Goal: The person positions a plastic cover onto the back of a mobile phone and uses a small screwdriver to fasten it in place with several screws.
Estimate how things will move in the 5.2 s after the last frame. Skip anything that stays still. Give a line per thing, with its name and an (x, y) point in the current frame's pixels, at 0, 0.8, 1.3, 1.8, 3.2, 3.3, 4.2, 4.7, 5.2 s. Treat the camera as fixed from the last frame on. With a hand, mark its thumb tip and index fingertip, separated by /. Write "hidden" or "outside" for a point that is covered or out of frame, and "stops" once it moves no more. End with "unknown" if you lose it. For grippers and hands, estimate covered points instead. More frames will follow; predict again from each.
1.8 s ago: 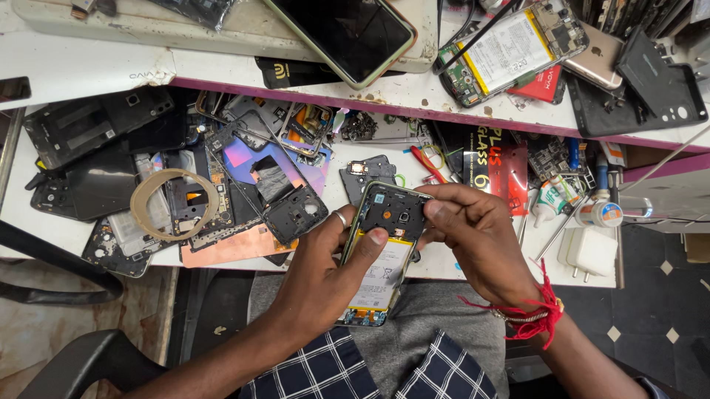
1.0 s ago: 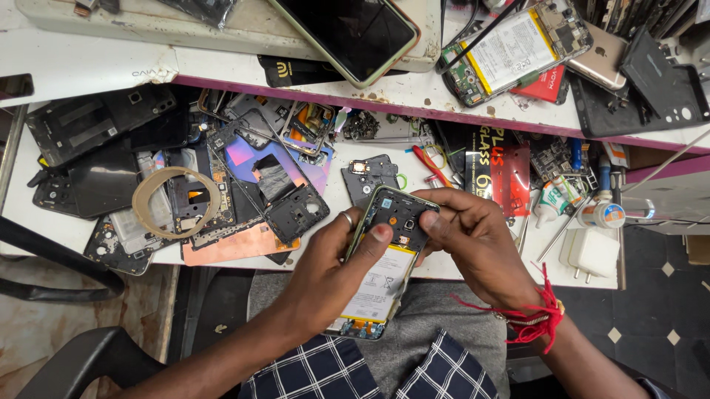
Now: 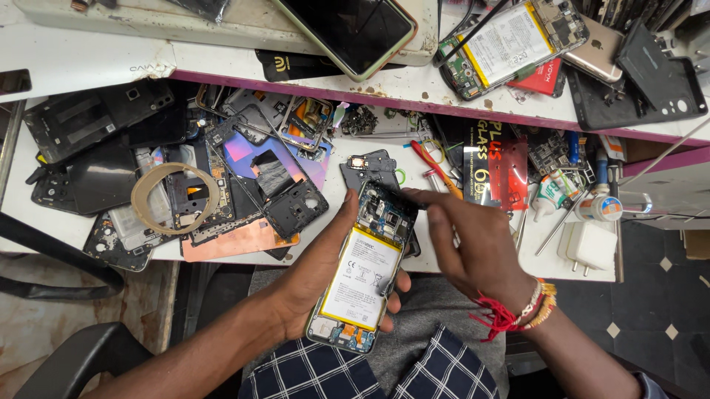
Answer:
opened phone with exposed battery: (363, 269) (326, 245) (327, 250) (331, 254) (373, 279) (373, 280) (375, 283) (379, 286) (380, 290)
small black plastic motherboard cover: hidden hidden hidden hidden (461, 243) (460, 243) (453, 240) (465, 235) (467, 230)
left hand: (344, 192)/(403, 252) (289, 172)/(349, 216) (294, 181)/(352, 221) (303, 184)/(357, 221) (365, 208)/(428, 259) (366, 210)/(428, 261) (371, 211)/(429, 261) (384, 223)/(422, 271) (391, 227)/(417, 278)
right hand: (434, 210)/(418, 192) (398, 233)/(385, 216) (391, 230)/(390, 222) (414, 225)/(398, 203) (412, 226)/(413, 207) (413, 225)/(413, 209) (408, 225)/(412, 208) (417, 221)/(425, 181) (415, 228)/(414, 202)

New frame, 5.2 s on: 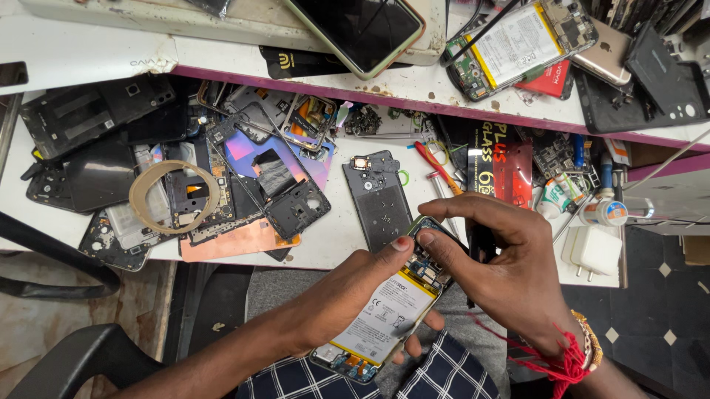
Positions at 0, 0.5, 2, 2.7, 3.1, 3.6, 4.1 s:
small black plastic motherboard cover: (483, 243) (479, 241) (471, 244) stops
left hand: (401, 236)/(426, 289) (399, 234)/(421, 288) (404, 246)/(428, 295) (404, 253)/(423, 295) (404, 256)/(421, 294) (402, 249)/(421, 296) (403, 250)/(417, 296)
right hand: (427, 238)/(426, 211) (426, 237)/(423, 213) (420, 238)/(416, 214) (422, 240)/(416, 214) (420, 238)/(416, 214) (416, 237)/(411, 217) (418, 242)/(411, 218)

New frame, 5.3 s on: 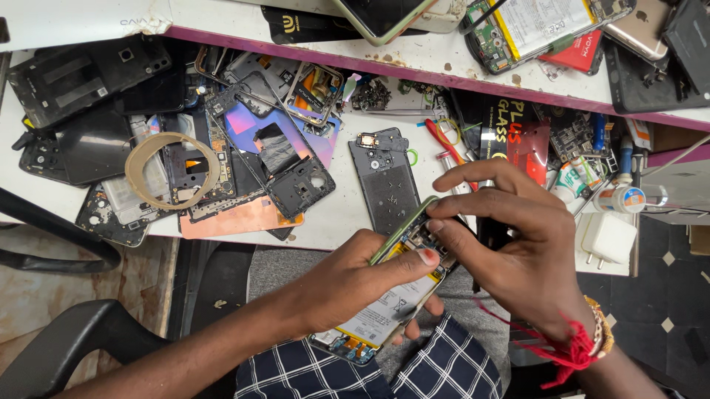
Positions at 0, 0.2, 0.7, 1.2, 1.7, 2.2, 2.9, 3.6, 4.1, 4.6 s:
left hand: (427, 256)/(435, 278) (431, 258)/(433, 279) (429, 252)/(435, 272) (431, 258)/(436, 271) (426, 252)/(434, 272) (430, 258)/(434, 272) (433, 262)/(437, 272) (420, 247)/(431, 273) (424, 243)/(428, 286) (424, 245)/(428, 298)
right hand: (439, 226)/(437, 209) (448, 214)/(455, 203) (462, 217)/(458, 194) (433, 229)/(435, 205) (431, 224)/(433, 200) (449, 223)/(443, 206) (432, 225)/(431, 205) (428, 226)/(449, 184) (437, 227)/(441, 200) (434, 227)/(437, 204)

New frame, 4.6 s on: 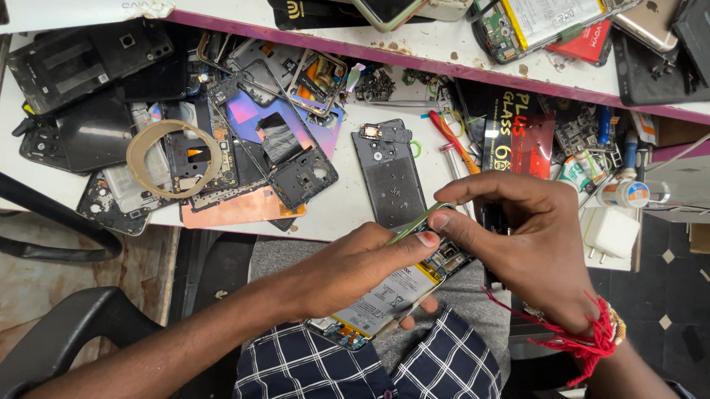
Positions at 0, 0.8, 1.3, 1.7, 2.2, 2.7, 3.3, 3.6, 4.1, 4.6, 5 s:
opened phone with exposed battery: (390, 282) (399, 275) (388, 256) (394, 245) (390, 244) (386, 239) (377, 237) (378, 239) (377, 232) (387, 235) (385, 236)
small black plastic motherboard cover: (491, 219) (511, 216) (468, 174) (430, 182) (449, 170) (440, 155) (453, 166) (451, 171) (449, 176) (417, 187) (432, 174)
left hand: (428, 236)/(431, 291) (415, 204)/(444, 267) (381, 180)/(439, 228) (373, 177)/(439, 198) (370, 173)/(437, 203) (364, 169)/(430, 197) (353, 168)/(414, 194) (350, 169)/(410, 199) (342, 161)/(411, 190) (353, 172)/(427, 187) (349, 173)/(421, 194)
right hand: (438, 218)/(441, 196) (509, 145)/(469, 162) (490, 183)/(499, 133) (463, 191)/(466, 175) (475, 186)/(473, 145) (466, 211)/(467, 162) (473, 173)/(478, 144) (465, 181)/(468, 152) (493, 195)/(489, 173) (450, 205)/(447, 171) (467, 194)/(461, 185)

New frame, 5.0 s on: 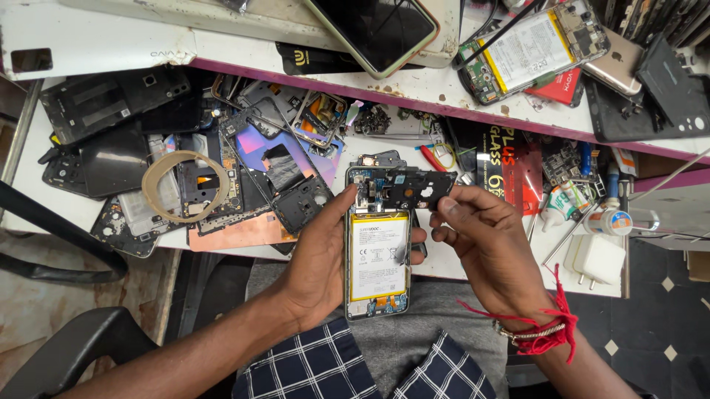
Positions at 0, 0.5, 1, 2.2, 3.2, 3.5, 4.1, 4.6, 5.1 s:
opened phone with exposed battery: (378, 243) (381, 247) (384, 250) (392, 261) (390, 248) (388, 257) (391, 262) (383, 260) (383, 251)
small black plastic motherboard cover: (419, 190) (395, 205) (394, 203) (403, 216) (398, 225) (392, 228) (387, 220) (380, 216) (382, 214)
left hand: (346, 186)/(409, 206) (353, 192)/(416, 211) (365, 203)/(415, 221) (384, 221)/(429, 237) (386, 212)/(402, 220) (380, 208)/(393, 215) (366, 199)/(385, 205) (365, 198)/(379, 197) (363, 197)/(379, 198)
right hand: (451, 206)/(445, 198) (421, 226)/(420, 207) (422, 225)/(428, 190) (437, 219)/(427, 200) (427, 226)/(418, 208) (415, 226)/(407, 211) (408, 222)/(395, 212) (377, 256)/(370, 245) (377, 250)/(371, 237)

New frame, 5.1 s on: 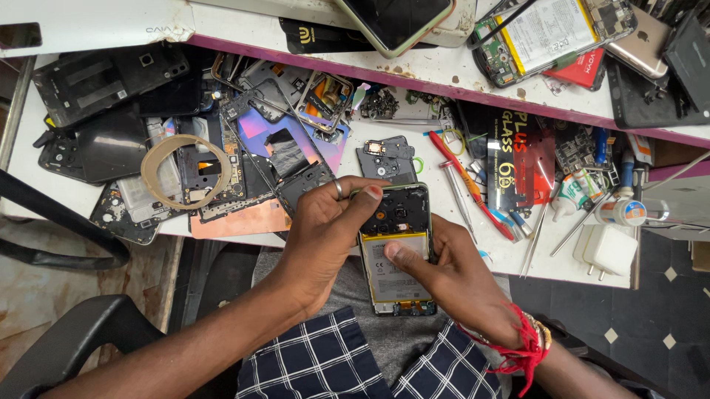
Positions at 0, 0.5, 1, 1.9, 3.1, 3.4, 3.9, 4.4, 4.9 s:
opened phone with exposed battery: (396, 250) (395, 257) (394, 265) (394, 253) (405, 283) (413, 277) (407, 271) (405, 267) (412, 273)
small black plastic motherboard cover: (396, 211) (393, 213) (402, 230) (400, 231) (418, 234) (426, 231) (424, 235) (424, 237) (426, 227)
left hand: (376, 194)/(393, 194) (373, 190)/(388, 195) (393, 213)/(403, 213) (378, 209)/(398, 221) (390, 214)/(408, 245) (408, 233)/(424, 230) (405, 228)/(418, 230) (402, 221)/(423, 216) (407, 232)/(423, 207)
right hand: (389, 249)/(383, 233) (387, 254)/(381, 235) (432, 217)/(412, 217) (428, 229)/(410, 216) (454, 225)/(433, 238) (463, 219)/(443, 231) (453, 227)/(441, 235) (453, 235)/(442, 240) (459, 218)/(443, 225)

